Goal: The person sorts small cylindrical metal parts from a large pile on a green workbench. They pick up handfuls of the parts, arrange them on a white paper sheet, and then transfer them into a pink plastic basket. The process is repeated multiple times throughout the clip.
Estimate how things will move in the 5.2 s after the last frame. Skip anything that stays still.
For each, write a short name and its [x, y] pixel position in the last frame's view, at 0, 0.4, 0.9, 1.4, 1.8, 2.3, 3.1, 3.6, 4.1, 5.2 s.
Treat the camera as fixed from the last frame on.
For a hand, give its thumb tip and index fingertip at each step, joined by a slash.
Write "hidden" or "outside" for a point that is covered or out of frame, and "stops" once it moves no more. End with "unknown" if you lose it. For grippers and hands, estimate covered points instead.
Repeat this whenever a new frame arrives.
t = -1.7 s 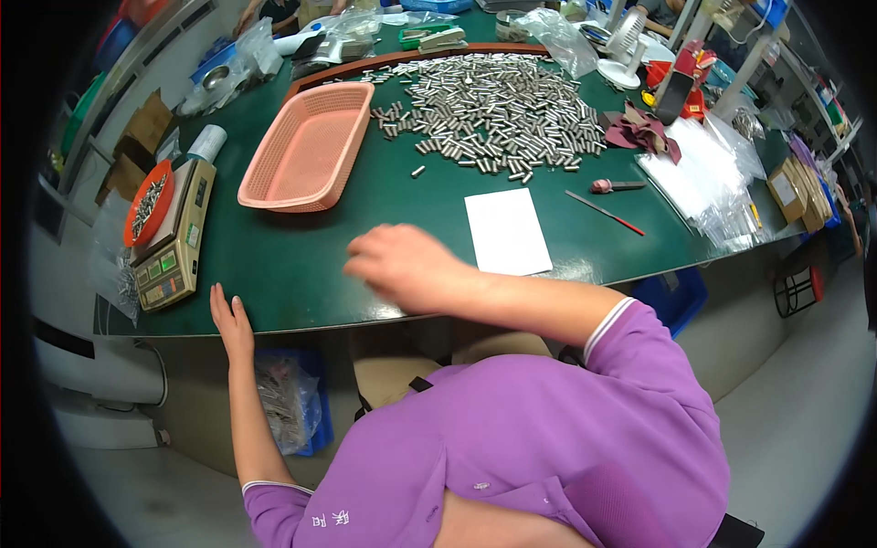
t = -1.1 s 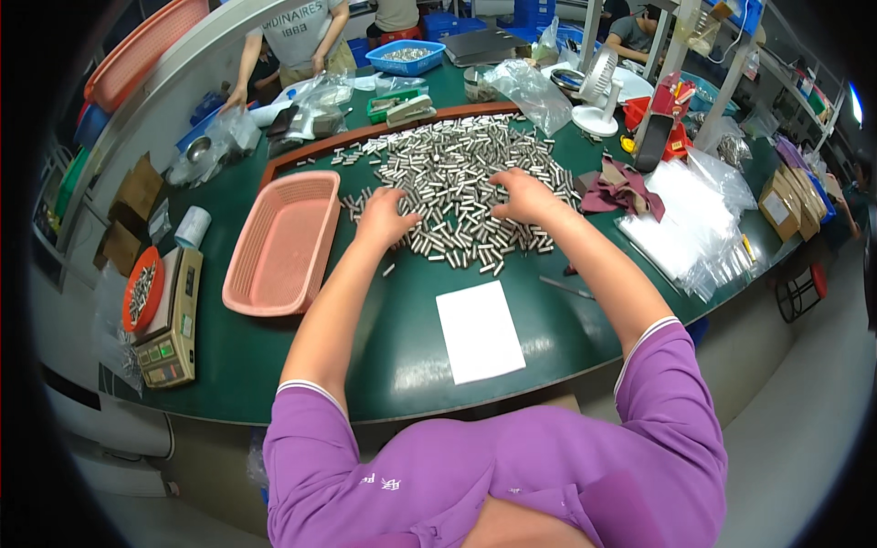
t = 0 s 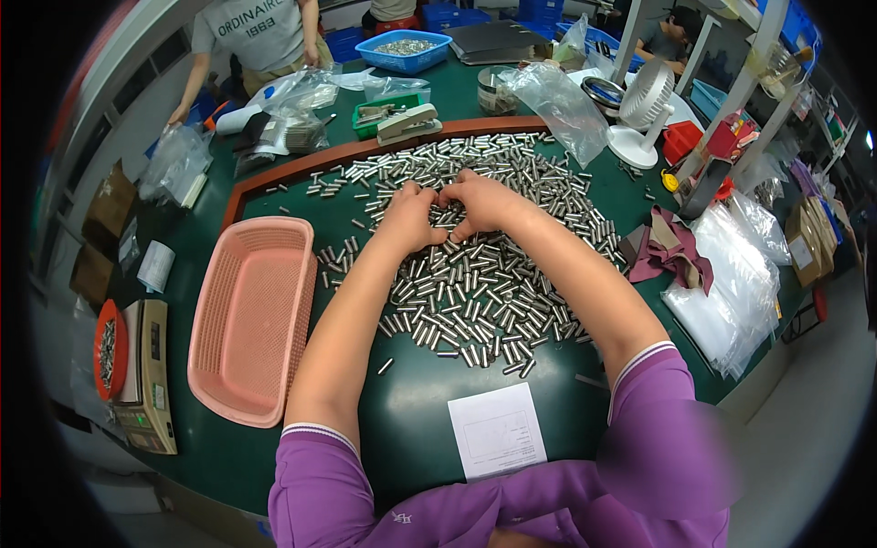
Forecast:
handful of small metal cylinders: [443, 212] [447, 213] [456, 209] [460, 349] [464, 380] [473, 383] [485, 435] [485, 436] [483, 437] [474, 449]
left hand: [438, 238]/[435, 205] [442, 232]/[439, 212] [452, 221]/[446, 207] [459, 353]/[452, 338] [455, 385]/[459, 363] [438, 385]/[437, 371] [467, 440]/[472, 427] [463, 451]/[464, 444] [473, 448]/[467, 429] [451, 464]/[454, 415]
right hand: [459, 243]/[444, 205] [456, 234]/[442, 210] [461, 223]/[459, 206] [477, 362]/[471, 345] [488, 397]/[473, 378] [512, 389]/[506, 379] [511, 428]/[495, 430] [502, 394]/[498, 390] [510, 440]/[498, 426] [500, 458]/[491, 434]

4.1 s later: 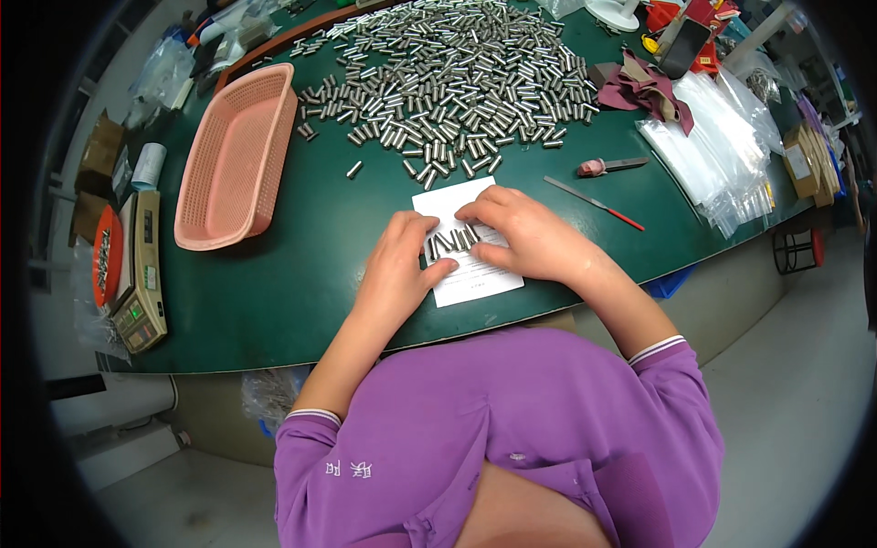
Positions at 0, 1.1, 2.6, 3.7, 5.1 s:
left hand: [443, 257]/[434, 232] [420, 276]/[419, 212] [449, 274]/[446, 205] [433, 278]/[425, 211] [427, 277]/[425, 212]
right hand: [479, 244]/[466, 226] [470, 267]/[458, 233] [500, 246]/[483, 226] [483, 265]/[465, 235] [476, 269]/[460, 235]

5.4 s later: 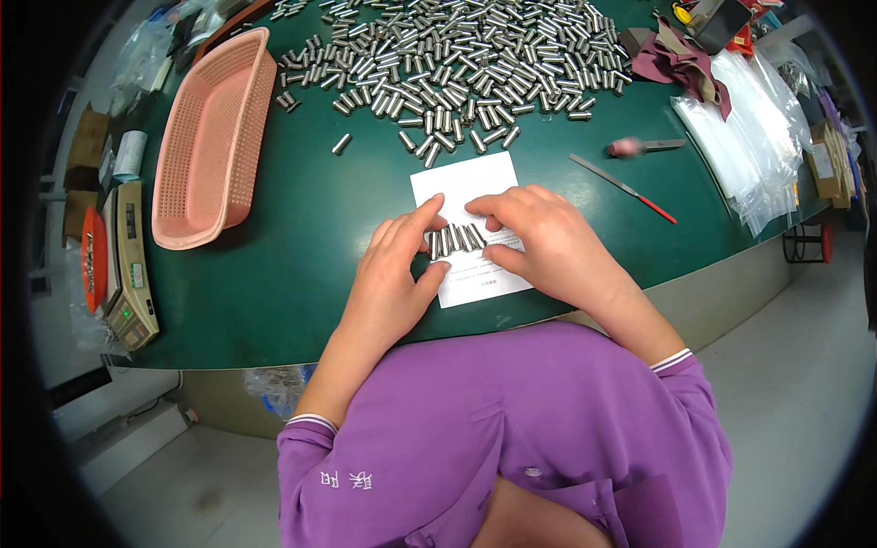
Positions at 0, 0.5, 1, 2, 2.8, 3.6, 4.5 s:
handful of small metal cylinders: [456, 240] [462, 234] [467, 239] [482, 248] [477, 250] [472, 246] [477, 218]
left hand: [440, 268]/[441, 198] [451, 250]/[451, 220] [460, 252]/[456, 230] [474, 260]/[469, 200] [454, 268]/[452, 203] [455, 254]/[461, 217] [455, 222]/[458, 207]
right hand: [497, 249]/[478, 212] [487, 243]/[473, 215] [483, 252]/[479, 225] [498, 256]/[489, 230] [491, 261]/[484, 236] [487, 255]/[482, 239] [495, 222]/[495, 204]

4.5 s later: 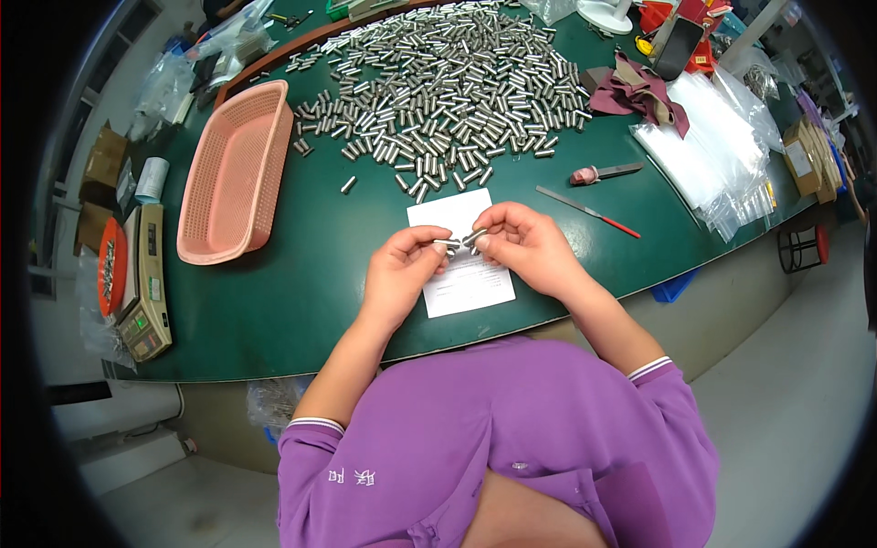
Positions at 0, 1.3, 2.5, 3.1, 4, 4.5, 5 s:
handful of small metal cylinders: [460, 244] [268, 252] hidden hidden hidden hidden hidden
handful of small metal cylinders: hidden hidden hidden [485, 103] [509, 74] [501, 69] [459, 169]
left hand: [443, 249]/[445, 236] [246, 240]/[258, 232] [346, 184]/[351, 163] [479, 128]/[472, 101] [505, 97]/[499, 71] [502, 80]/[495, 66] [455, 179]/[444, 167]
right hand: [474, 246]/[474, 232] [484, 261]/[474, 245] [548, 141]/[540, 124] [495, 121]/[490, 96] [513, 96]/[501, 70] [509, 75]/[502, 65] [461, 163]/[456, 152]

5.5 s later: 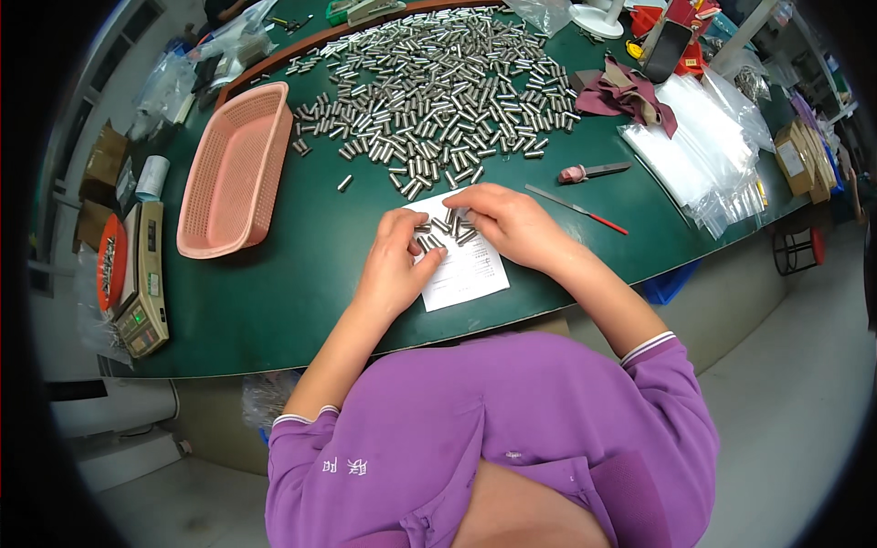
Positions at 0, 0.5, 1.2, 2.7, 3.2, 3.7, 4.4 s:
left hand: [436, 254]/[425, 222] [443, 254]/[438, 217] [446, 260]/[433, 218] [215, 351]/[201, 341] [198, 389]/[196, 375] [164, 352]/[175, 345] [175, 337]/[185, 329]
right hand: [472, 220]/[451, 202] [476, 243]/[465, 224] [506, 268]/[498, 260] [351, 338]/[333, 325] [313, 352]/[302, 331] [229, 335]/[236, 321] [217, 256]/[209, 236]

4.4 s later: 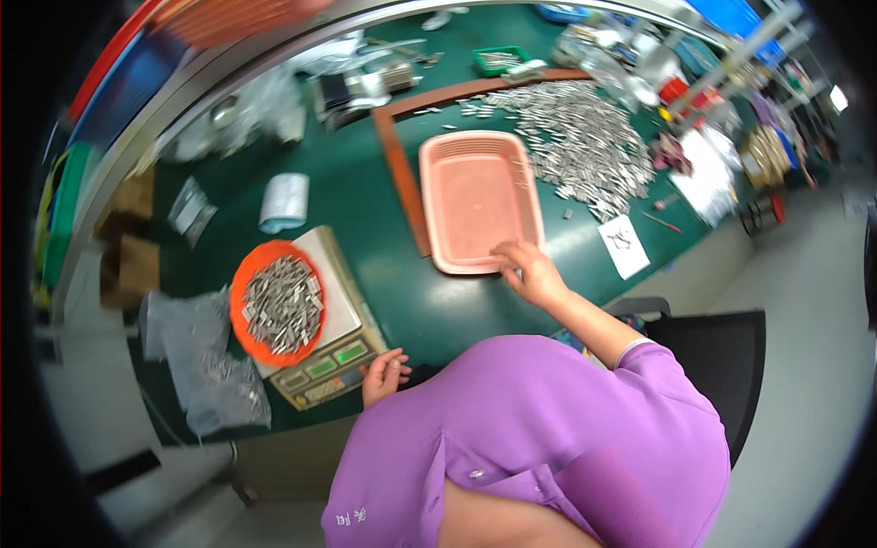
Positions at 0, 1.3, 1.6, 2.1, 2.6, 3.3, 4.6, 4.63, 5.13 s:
left hand: [394, 360]/[399, 350] [448, 339]/[428, 325] [486, 334]/[470, 321] [600, 265]/[601, 248] [608, 259]/[611, 250] [611, 266]/[614, 248] stops
right hand: [511, 269]/[502, 254] [615, 288]/[614, 277] [667, 253]/[673, 251] [626, 255]/[628, 246] [625, 258]/[624, 254] [630, 246]/[631, 240] [626, 266]/[623, 251] stops

